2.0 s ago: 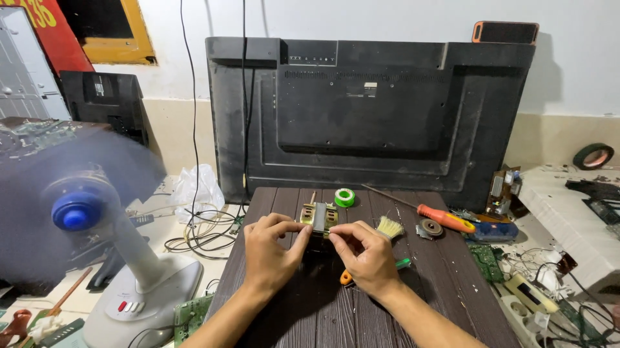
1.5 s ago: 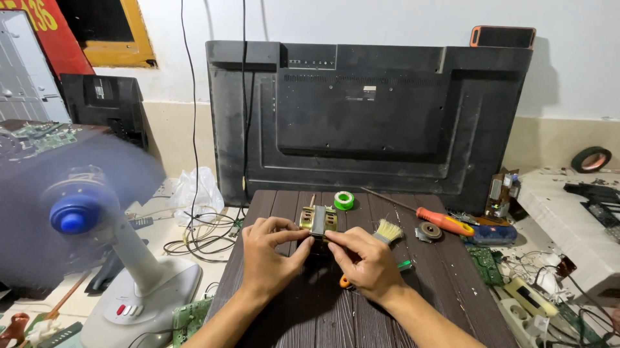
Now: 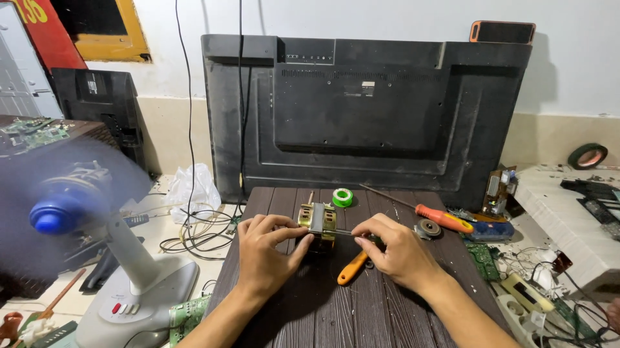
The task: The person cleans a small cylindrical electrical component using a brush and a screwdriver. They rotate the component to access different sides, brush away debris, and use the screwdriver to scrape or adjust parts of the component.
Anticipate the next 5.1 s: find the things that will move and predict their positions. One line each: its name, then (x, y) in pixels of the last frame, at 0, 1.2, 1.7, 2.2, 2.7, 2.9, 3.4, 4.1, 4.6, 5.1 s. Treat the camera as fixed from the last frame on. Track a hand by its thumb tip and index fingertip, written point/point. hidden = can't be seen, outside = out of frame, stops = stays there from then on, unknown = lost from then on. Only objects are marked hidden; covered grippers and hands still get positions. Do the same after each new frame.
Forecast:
right hand: (358, 241)/(355, 236) (358, 241)/(354, 236) (356, 242)/(352, 237) (357, 241)/(349, 235) (373, 232)/(373, 224) (372, 235)/(370, 228) (377, 229)/(377, 231) (373, 237)/(377, 233) (378, 230)/(380, 236) (377, 224)/(383, 244)

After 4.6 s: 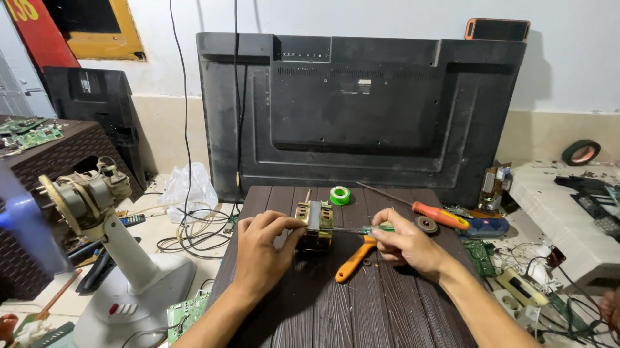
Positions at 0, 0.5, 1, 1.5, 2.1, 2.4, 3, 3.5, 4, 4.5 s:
green-handled screwdriver: (369, 229) (369, 231) (368, 227) (367, 230) (367, 228) (365, 231) (369, 233) (363, 240) (340, 239) (333, 242)
left hand: (303, 230)/(303, 225) (303, 230)/(304, 225) (304, 230)/(305, 226) (304, 231)/(305, 226) (304, 231)/(305, 226) (305, 231)/(305, 226) (305, 231)/(306, 225) (303, 230)/(303, 222) (328, 253)/(311, 200) (327, 258)/(314, 202)
right hand: (375, 227)/(377, 234) (375, 222)/(380, 242) (374, 224)/(381, 235) (374, 226)/(378, 235) (374, 226)/(379, 235) (369, 230)/(372, 236) (370, 229)/(379, 245) (356, 242)/(356, 248) (344, 244)/(349, 246) (339, 247)/(347, 259)

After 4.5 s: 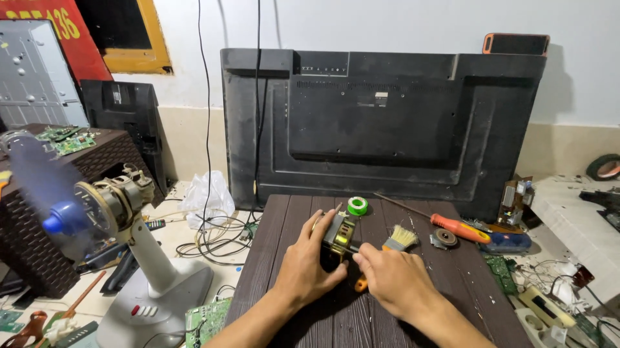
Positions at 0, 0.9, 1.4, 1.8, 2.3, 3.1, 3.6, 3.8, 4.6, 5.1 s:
small metal electric motor: (337, 237) (338, 241) (327, 232) (327, 226) (327, 223) (335, 228) (341, 233) (339, 235) (333, 231) (323, 229)
green-handled screwdriver: (353, 252) (350, 256) (418, 296) (410, 301) stops
orange-handled paintbrush: (390, 249) (390, 249) (390, 249) (393, 267) (407, 224) (336, 250) (379, 218) (329, 256) (378, 254) (410, 240)
left hand: (346, 268)/(334, 213) (351, 271)/(337, 219) (329, 260)/(321, 210) (318, 239)/(329, 204) (336, 240)/(331, 203) (350, 242)/(335, 206) (355, 249)/(341, 208) (352, 250)/(342, 208) (350, 246)/(331, 201) (328, 218)/(325, 203)
right hand: (358, 257)/(366, 270) (350, 257)/(365, 285) (386, 279)/(415, 281) (395, 257)/(373, 250) (401, 234)/(402, 224) (360, 244)/(356, 238) (387, 219)/(382, 215) (365, 247)/(352, 235) (368, 247)/(360, 238) (384, 237)/(377, 232)

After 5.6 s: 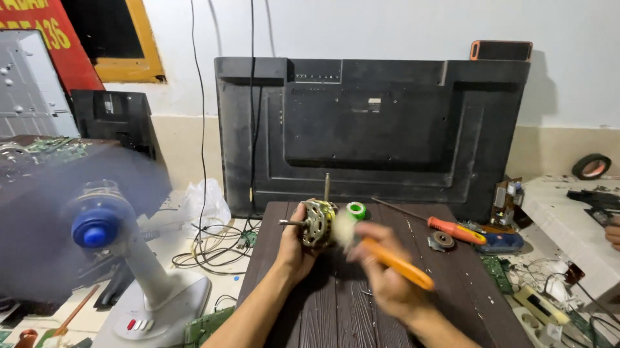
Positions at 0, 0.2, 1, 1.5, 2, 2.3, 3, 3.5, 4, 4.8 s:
small metal electric motor: (318, 225) (320, 225) (326, 229) (325, 220) (328, 222) (329, 219) (325, 225) (325, 239) stops
orange-handled paintbrush: (378, 251) (374, 260) (374, 260) (349, 294) (357, 288) (356, 280) (369, 279) (396, 279) (391, 281) (374, 306)
left hand: (303, 206)/(316, 203) (306, 207)/(319, 209) (320, 213)/(324, 207) (315, 212)/(318, 210) (319, 214)/(318, 210) (322, 217)/(314, 214) (317, 223)/(326, 214) (310, 223)/(336, 221) (312, 226)/(332, 223) (314, 224)/(327, 218)
right hand: (363, 252)/(359, 237) (355, 257)/(348, 241) (358, 259)/(353, 251) (325, 289)/(329, 300) (334, 281)/(338, 298) (338, 268)/(338, 275) (350, 275)/(351, 287) (373, 262)/(373, 293) (370, 265)/(368, 287) (347, 286)/(354, 310)

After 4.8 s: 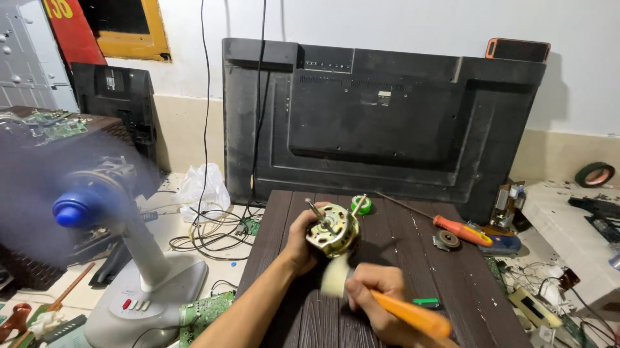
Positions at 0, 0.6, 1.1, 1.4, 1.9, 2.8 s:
small metal electric motor: (332, 230) (331, 229) (338, 222) (344, 227) (344, 234) (353, 235)
orange-handled paintbrush: (380, 300) (397, 281) (386, 278) (389, 268) (401, 259) (374, 236)
left hand: (320, 214)/(333, 209) (320, 214)/(331, 208) (327, 210)/(333, 209) (339, 215)/(335, 210) (342, 234)/(337, 211) (368, 244)/(343, 185)
right hand: (354, 279)/(360, 303) (369, 265)/(370, 289) (367, 272)/(364, 289) (372, 261)/(374, 268) (383, 248)/(394, 235) (381, 253)/(388, 221)

